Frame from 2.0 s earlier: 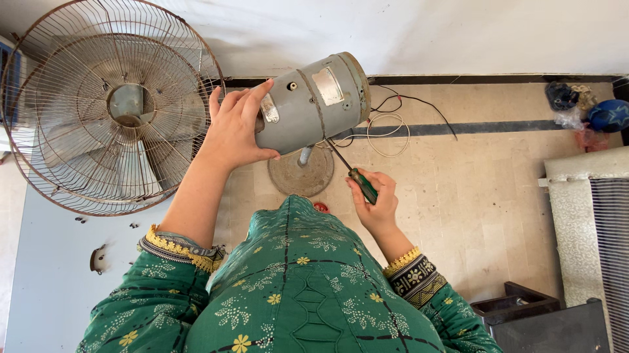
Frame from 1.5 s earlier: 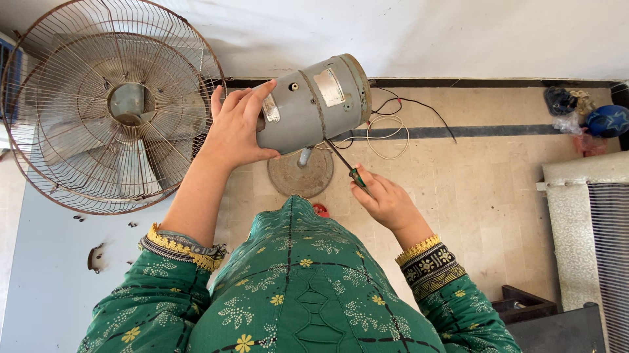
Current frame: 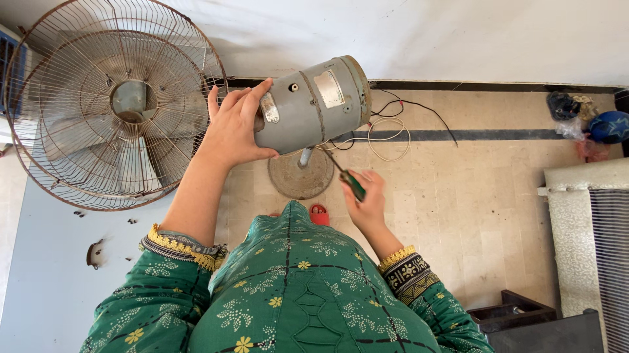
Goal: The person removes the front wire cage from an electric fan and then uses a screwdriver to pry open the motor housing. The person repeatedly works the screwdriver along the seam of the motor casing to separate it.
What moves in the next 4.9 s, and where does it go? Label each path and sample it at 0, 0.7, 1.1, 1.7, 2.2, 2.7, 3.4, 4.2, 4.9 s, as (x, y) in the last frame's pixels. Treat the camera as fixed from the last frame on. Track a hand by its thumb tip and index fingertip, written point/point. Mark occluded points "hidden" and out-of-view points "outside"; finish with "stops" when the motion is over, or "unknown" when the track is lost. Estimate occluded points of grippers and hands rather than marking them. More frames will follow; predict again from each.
gray fan motor housing: (312, 106) (311, 108) (310, 108) (311, 108) (305, 111) (306, 115) (324, 132) (347, 119) (344, 111)
green-handled screwdriver: (343, 174) (364, 161) (363, 155) (345, 156) (346, 148) (363, 133) (387, 111) (428, 132) (377, 156)
left hand: (277, 162)/(269, 81) (279, 166)/(269, 86) (280, 165)/(269, 86) (277, 165)/(272, 87) (276, 168)/(270, 87) (285, 172)/(271, 99) (349, 202)/(321, 140) (364, 183)/(401, 151) (307, 152)/(304, 86)
right hand: (343, 185)/(362, 171) (373, 166)/(402, 156) (375, 154)/(398, 148) (353, 174)/(351, 160) (363, 163)/(350, 154) (375, 131)/(401, 108) (394, 117)/(421, 105) (436, 144)/(462, 144) (385, 166)/(416, 158)

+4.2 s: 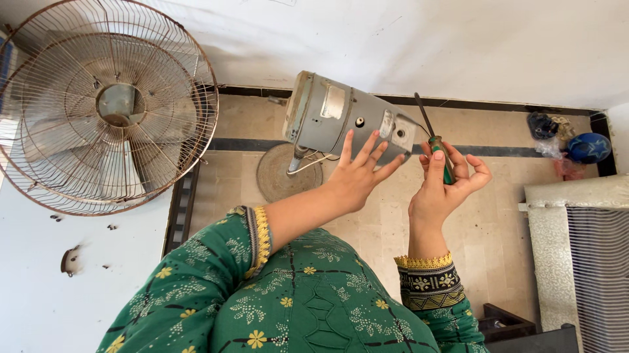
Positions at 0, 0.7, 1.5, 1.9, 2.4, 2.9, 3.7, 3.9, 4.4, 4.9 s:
gray fan motor housing: (351, 120) (349, 112) (351, 108) (351, 109) (347, 105) (344, 97) stops
green-handled screwdriver: (433, 140) (381, 161) (366, 158) (360, 160) (374, 157) (362, 167) (354, 170) (356, 169) (351, 170) (349, 172)
left hand: (362, 186)/(403, 157) (307, 151)/(311, 82) (311, 147)/(323, 73) (310, 147)/(322, 74) (306, 144)/(333, 80) (308, 135)/(332, 78) (309, 140)/(325, 77) stops
right hand: (440, 153)/(466, 156) (388, 172)/(420, 166) (364, 169)/(389, 158) (366, 182)/(368, 173) (383, 165)/(406, 152) (361, 176)/(388, 171) (356, 187)/(359, 180) (361, 185)/(363, 176) (360, 173)/(369, 171) (356, 175)/(371, 170)

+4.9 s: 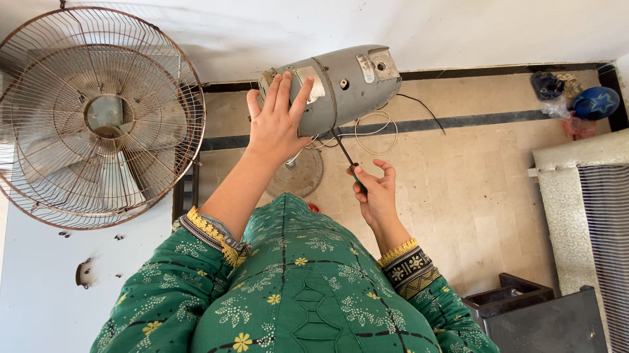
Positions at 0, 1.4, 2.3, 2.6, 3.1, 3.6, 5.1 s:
green-handled screwdriver: (353, 167) (347, 171) (354, 166) (355, 167) (358, 164) (356, 166) (345, 132)
right hand: (359, 169)/(374, 161) (355, 173)/(364, 167) (352, 173)/(371, 161) (362, 169)/(378, 163) (358, 169)/(380, 159) (355, 171)/(363, 160) (341, 139)/(358, 107)

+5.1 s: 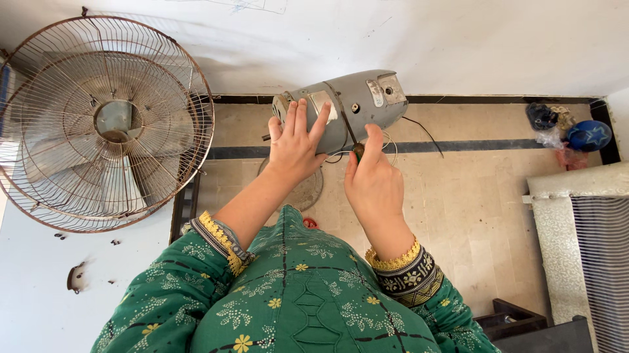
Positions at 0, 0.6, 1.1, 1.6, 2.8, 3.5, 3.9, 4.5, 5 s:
gray fan motor housing: (342, 111) (341, 120) (311, 150) (302, 151) (292, 115) (298, 118) (295, 121) (307, 116) (322, 113)
green-handled screwdriver: (357, 148) (392, 147) (381, 150) (356, 157) (340, 143) (332, 143) (338, 151) (343, 152) (360, 143)
left hand: (324, 156)/(326, 103) (310, 163)/(316, 100) (261, 130)/(313, 93) (306, 142)/(239, 92) (265, 154)/(263, 72) (258, 161)/(262, 71) (255, 162)/(263, 73) (269, 159)/(274, 67) (283, 152)/(289, 63)
right hand: (352, 154)/(371, 126) (395, 154)/(428, 133) (391, 158)/(406, 148) (360, 170)/(382, 154) (348, 153)/(358, 125) (355, 155)/(330, 140) (360, 162)/(342, 153) (346, 164)/(343, 133) (379, 154)/(341, 140)

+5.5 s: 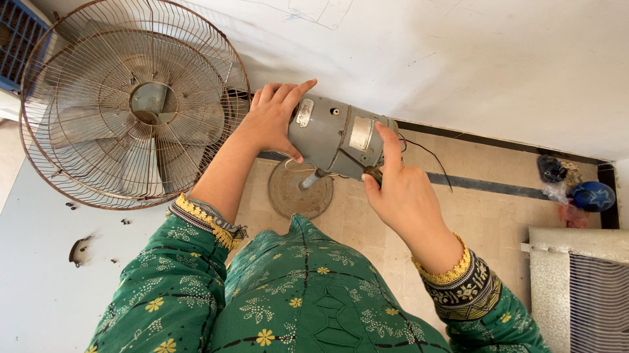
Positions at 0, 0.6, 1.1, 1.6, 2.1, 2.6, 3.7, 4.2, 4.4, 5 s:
green-handled screwdriver: (370, 172) (377, 180) (375, 188) (365, 184) (374, 182) (374, 184) (372, 194) (365, 202) (364, 206) (358, 208)
left hand: (294, 166)/(313, 82) (311, 181)/(300, 106) (312, 187)/(299, 112) (312, 184)/(299, 109) (309, 183)/(299, 110) (307, 186)/(302, 111) (300, 181)/(302, 109) (301, 181)/(300, 106) stops
right hand: (369, 179)/(387, 126) (379, 179)/(403, 144) (368, 200)/(389, 161) (367, 204)/(362, 173) (374, 183)/(398, 144) (374, 183)/(396, 152) (370, 199)/(403, 170) (362, 210)/(379, 201) (359, 212)/(375, 205) (354, 214)/(367, 212)

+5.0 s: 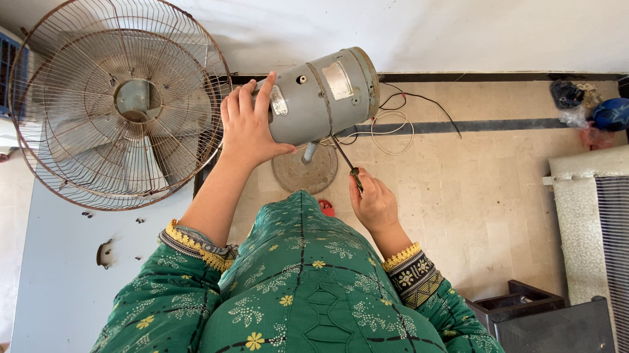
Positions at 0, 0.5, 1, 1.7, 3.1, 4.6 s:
green-handled screwdriver: (354, 172) (350, 175) (348, 173) (352, 172) (349, 171) (347, 57)
left hand: (294, 153)/(270, 73) (293, 154)/(272, 74) (290, 154)/(272, 73) (292, 154)/(271, 75) (293, 153)/(268, 74) (307, 147)/(297, 59)
right hand: (352, 178)/(363, 174) (349, 179)/(367, 174) (355, 174)/(372, 168) (347, 180)/(367, 166) (344, 179)/(370, 164) (346, 66)/(358, 53)

